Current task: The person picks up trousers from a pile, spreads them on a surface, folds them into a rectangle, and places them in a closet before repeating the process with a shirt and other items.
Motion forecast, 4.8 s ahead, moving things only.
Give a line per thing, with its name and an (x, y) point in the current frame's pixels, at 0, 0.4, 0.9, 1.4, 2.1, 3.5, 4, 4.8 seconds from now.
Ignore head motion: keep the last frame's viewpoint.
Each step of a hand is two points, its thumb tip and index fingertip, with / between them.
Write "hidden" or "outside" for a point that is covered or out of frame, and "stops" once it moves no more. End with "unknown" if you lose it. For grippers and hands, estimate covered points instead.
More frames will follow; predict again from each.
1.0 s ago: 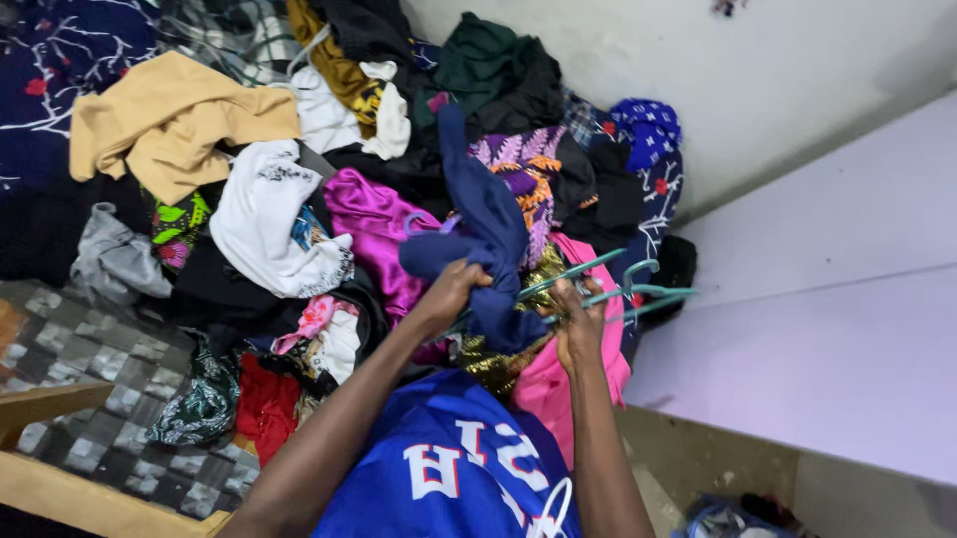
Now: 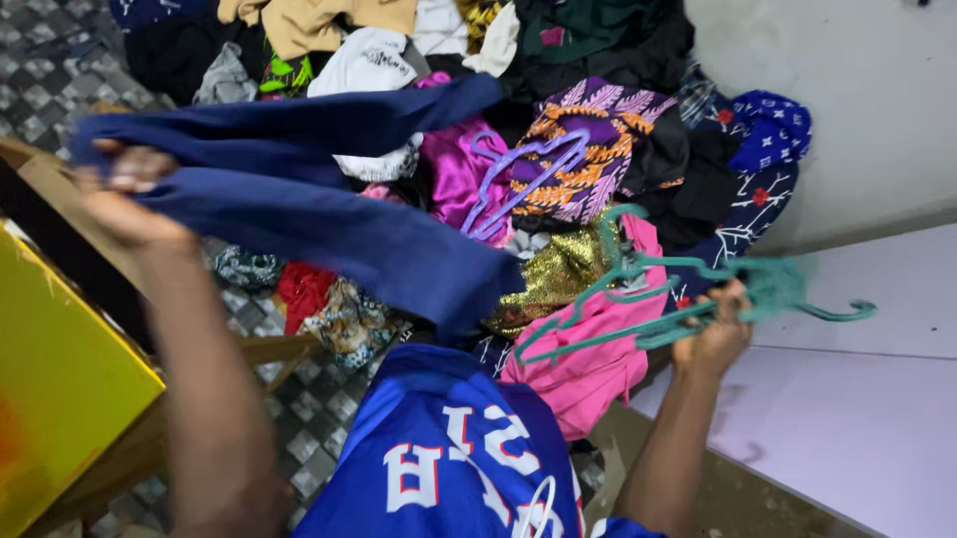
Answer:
navy blue trousers: (292, 194) (194, 259) (334, 393) (257, 460) outside outside outside outside
bunch of green plastic hangers: (688, 296) (711, 292) (558, 199) stops
left hand: (92, 144)/(115, 155) (152, 251)/(179, 264) (230, 369)/(242, 380) outside outside outside outside outside
right hand: (726, 284)/(724, 282) (699, 257)/(702, 261) (454, 280)/(464, 285) (258, 461)/(259, 448) outside/(230, 534) outside outside/(221, 488) outside

